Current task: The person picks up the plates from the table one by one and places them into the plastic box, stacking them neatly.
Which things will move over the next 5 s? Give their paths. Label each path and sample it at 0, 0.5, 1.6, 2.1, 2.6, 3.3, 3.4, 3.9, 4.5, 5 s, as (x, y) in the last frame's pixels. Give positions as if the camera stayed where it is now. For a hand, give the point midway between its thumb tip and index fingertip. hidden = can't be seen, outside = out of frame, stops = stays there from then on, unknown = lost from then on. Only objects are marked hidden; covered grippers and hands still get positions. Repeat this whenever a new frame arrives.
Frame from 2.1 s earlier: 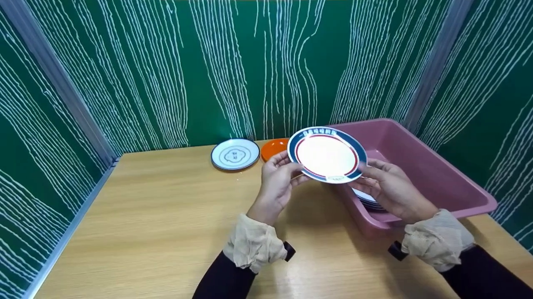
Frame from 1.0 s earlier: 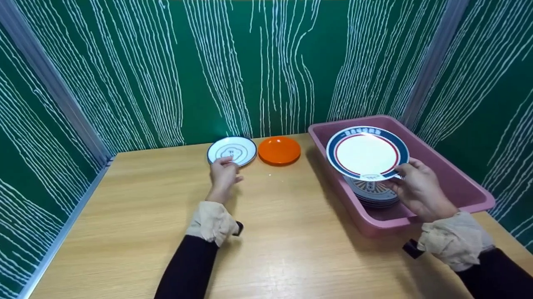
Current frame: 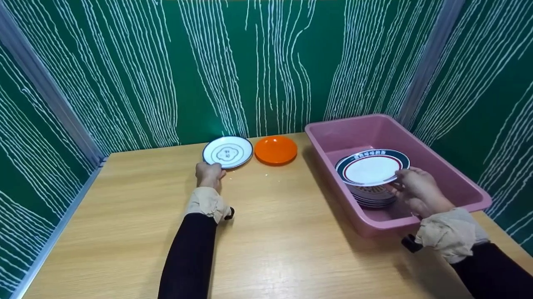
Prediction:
white plate with teal and red rim: (372, 168) (375, 173) (374, 177) (378, 176) (376, 180) stops
white plate with thin blue rim and center motif: (227, 153) (228, 153) (227, 157) (227, 157) (229, 145) (265, 130) (272, 131) (302, 144) (320, 161) (336, 157)
left hand: (224, 165) (223, 166) (218, 167) (217, 164) (219, 150) (247, 137) (251, 138) (280, 149) (297, 164) (302, 159)
right hand: (405, 169) (402, 172) (408, 173) (417, 168) (409, 165) (386, 151) (384, 151) (362, 152) (361, 162) (379, 157)

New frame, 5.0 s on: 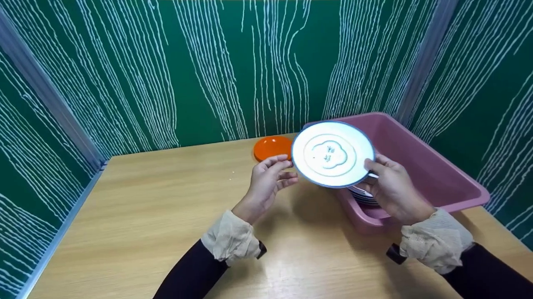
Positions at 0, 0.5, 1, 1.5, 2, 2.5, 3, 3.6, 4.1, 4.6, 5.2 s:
white plate with thin blue rim and center motif: (333, 154) (366, 153) (380, 160) (379, 166) (380, 169) (376, 169) (372, 170) (370, 169) (366, 175) stops
small orange plate: (273, 149) (273, 149) (273, 149) (273, 149) (273, 149) (279, 146) (279, 146) (278, 153) (277, 136) (300, 119) (346, 132)
left hand: (299, 157) (281, 156) (270, 155) (272, 156) (272, 159) (275, 161) (273, 161) (269, 163) (271, 146) (288, 130) (331, 139)
right hand: (376, 154) (411, 153) (427, 157) (422, 161) (419, 166) (410, 167) (407, 167) (410, 166) (410, 164) (412, 160) (398, 152)

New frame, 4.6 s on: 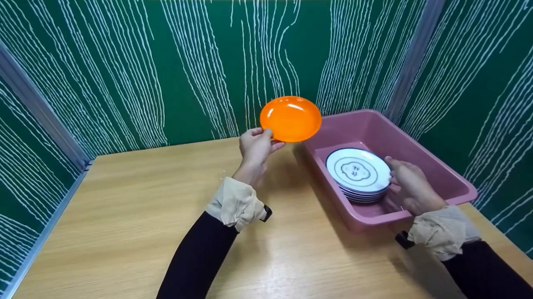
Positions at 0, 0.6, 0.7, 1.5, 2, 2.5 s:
small orange plate: (291, 119) (339, 130) (345, 135) (359, 152) (370, 152) (367, 161)
left hand: (280, 127) (323, 137) (329, 141) (344, 156) (337, 166) (335, 168)
right hand: (402, 157) (389, 150) (389, 149) (390, 154) (401, 152) (395, 163)

